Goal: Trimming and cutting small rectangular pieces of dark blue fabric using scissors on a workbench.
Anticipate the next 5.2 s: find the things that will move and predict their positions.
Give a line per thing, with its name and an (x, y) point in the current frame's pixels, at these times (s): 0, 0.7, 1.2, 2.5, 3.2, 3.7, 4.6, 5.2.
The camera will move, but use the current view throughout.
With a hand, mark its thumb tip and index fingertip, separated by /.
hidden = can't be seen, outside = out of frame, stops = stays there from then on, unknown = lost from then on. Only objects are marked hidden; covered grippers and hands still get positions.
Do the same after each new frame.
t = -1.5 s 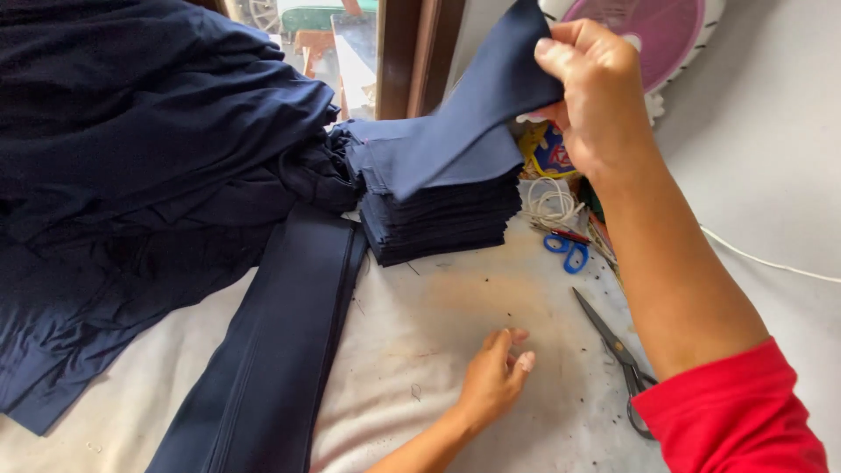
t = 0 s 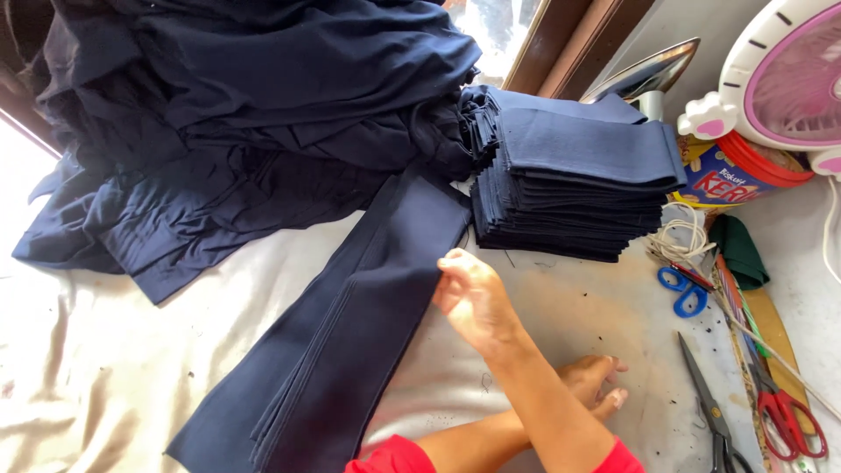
dark blue fabric strip: (372, 315) (660, 310) (633, 304) (718, 407) (704, 405) (703, 400) (662, 314) (690, 389)
large black scissors: (715, 414) (715, 414) (712, 431) outside outside outside outside outside
left hand: (620, 393)/(622, 369) (571, 313)/(614, 337) (554, 284)/(525, 269) outside/(677, 446) outside/(672, 437) outside/(670, 434) (610, 366)/(593, 311) outside/(665, 415)
right hand: (440, 264)/(455, 268) (832, 294)/(818, 266) outside/(727, 472) outside outside outside outside outside

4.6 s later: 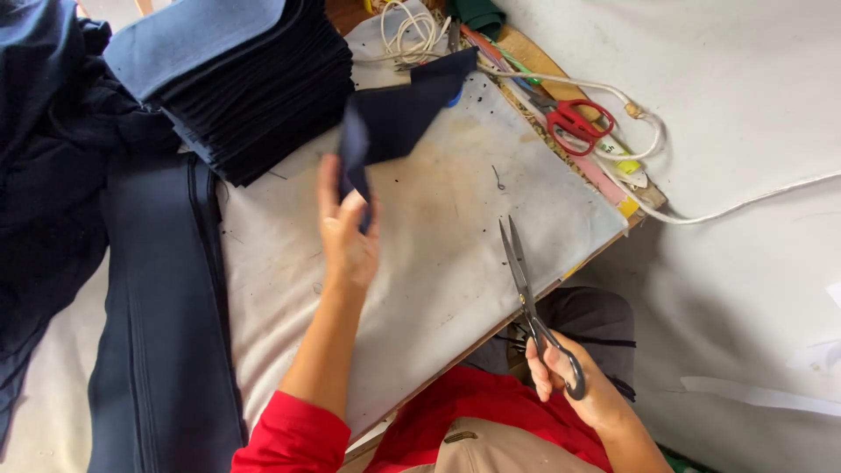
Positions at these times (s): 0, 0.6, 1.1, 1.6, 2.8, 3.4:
dark blue fabric strip: (388, 121) (444, 164) (446, 164) (446, 162) (451, 166) (462, 172)
large black scissors: (530, 305) (515, 331) (514, 327) (512, 323) (512, 311) (522, 308)
left hand: (370, 198)/(341, 163) (459, 248)/(444, 199) (463, 250)/(447, 200) (463, 250)/(446, 200) (471, 261)/(457, 209) (483, 274)/(471, 218)
right hand: (544, 347)/(526, 358) (533, 386)/(511, 388) (526, 370)/(505, 375) (514, 358)/(510, 375) (513, 347)/(511, 369) (529, 339)/(510, 357)

